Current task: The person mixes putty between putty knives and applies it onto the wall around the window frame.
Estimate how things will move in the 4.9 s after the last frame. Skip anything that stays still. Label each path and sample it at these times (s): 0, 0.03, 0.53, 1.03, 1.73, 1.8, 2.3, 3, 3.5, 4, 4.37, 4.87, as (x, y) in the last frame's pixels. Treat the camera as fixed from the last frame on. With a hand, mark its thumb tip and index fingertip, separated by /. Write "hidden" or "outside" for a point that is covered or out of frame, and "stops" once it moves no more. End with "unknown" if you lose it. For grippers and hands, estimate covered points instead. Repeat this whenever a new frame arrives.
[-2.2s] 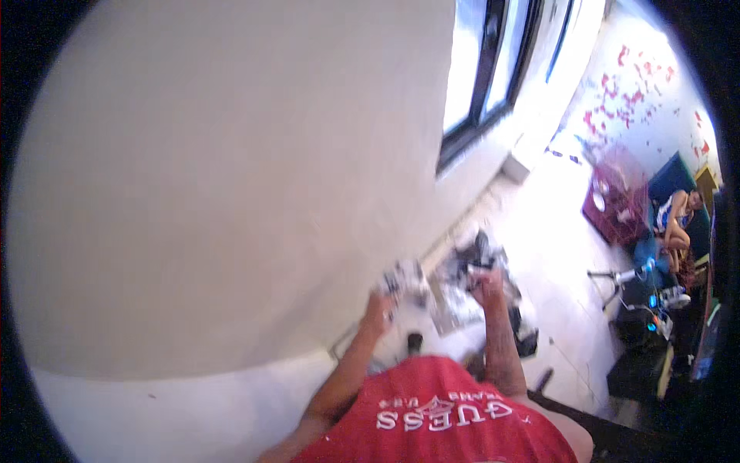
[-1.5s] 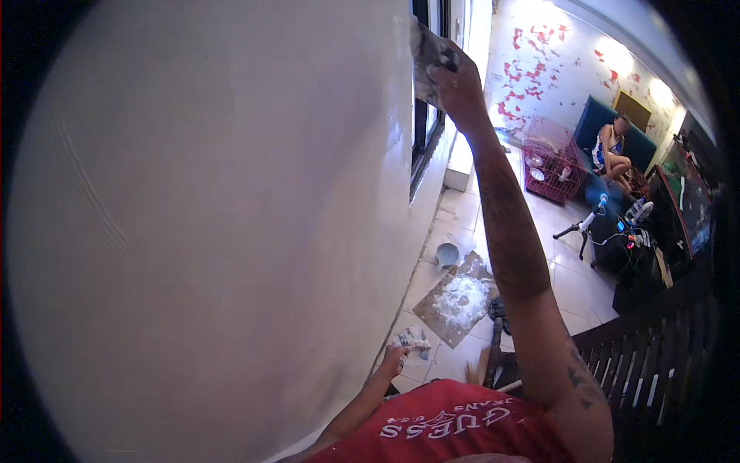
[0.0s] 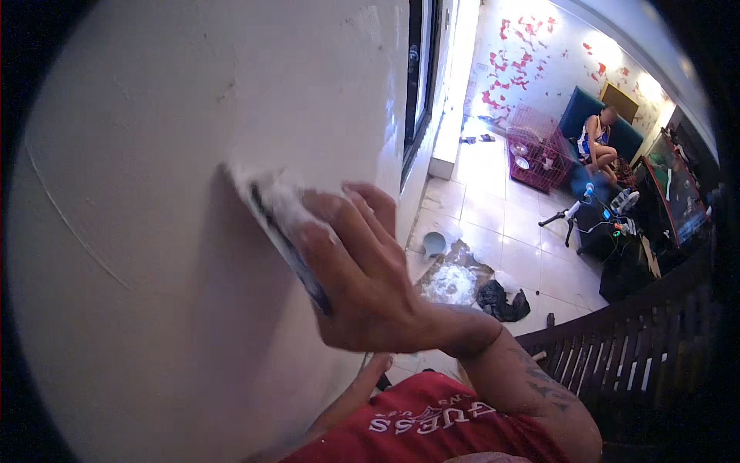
dark metal putty knife: (275, 226) (290, 226) (380, 107) (420, 33) (443, 57) (462, 52) (314, 79) (502, 275) (501, 272) (484, 278) (526, 272) (503, 269)
wide putty knife covered in white putty: hidden hidden (409, 338) (404, 337) (401, 336) (409, 337) (396, 334) (453, 275) (460, 267) (444, 265) (476, 277) (453, 326)
left hand: (402, 354)/(402, 352) (400, 353)/(400, 351) (398, 356)/(404, 353) (401, 346)/(402, 340) (393, 356)/(397, 349) (405, 355)/(408, 349) (394, 343)/(397, 336) (446, 276)/(447, 270) (462, 272)/(459, 267) (451, 270)/(444, 267) (471, 282)/(463, 272) (456, 327)/(458, 319)
right hand: (323, 261)/(297, 211) (345, 240)/(327, 186) (381, 142)/(377, 107) (414, 46)/(412, 14) (444, 77)/(444, 46) (463, 54)/(466, 34) (330, 120)/(322, 69) (504, 291)/(508, 265) (509, 282)/(497, 267) (503, 283)/(485, 276) (540, 294)/(520, 293) (532, 270)/(522, 264)

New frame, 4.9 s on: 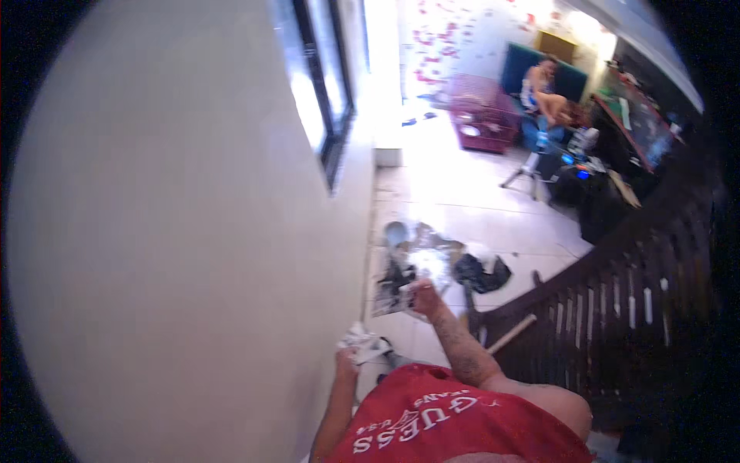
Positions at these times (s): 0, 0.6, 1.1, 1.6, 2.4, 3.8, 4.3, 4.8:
dark metal putty knife: (395, 289) (347, 86) (295, 27) (267, 33) (291, 29) (263, 26) (180, 201) (220, 74)
wide putty knife covered in white putty: (363, 344) (370, 334) (366, 339) (368, 341) (371, 336) (373, 338) (379, 334) (370, 342)
right hand: (429, 283)/(418, 279) (352, 97)/(350, 76) (300, 27)/(297, 9) (274, 50)/(269, 22) (293, 29)/(290, 9) (265, 42)/(266, 19) (210, 209)/(179, 179) (237, 71)/(237, 42)

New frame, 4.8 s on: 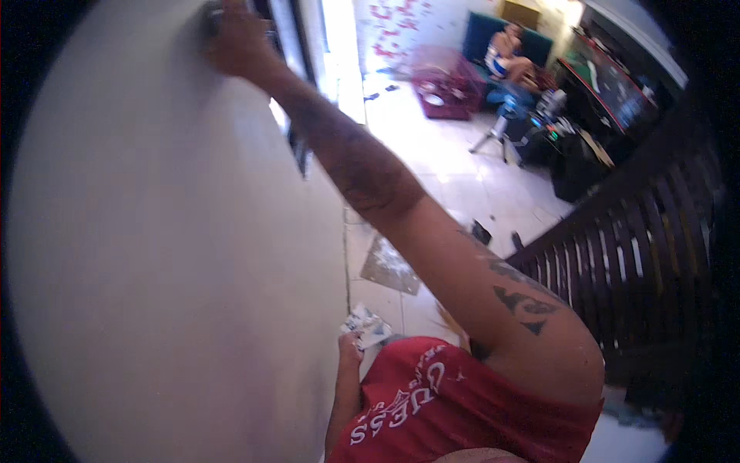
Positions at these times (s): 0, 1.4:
dark metal putty knife: (215, 19) (49, 276)
right hand: (235, 17)/outside (134, 284)/(65, 261)

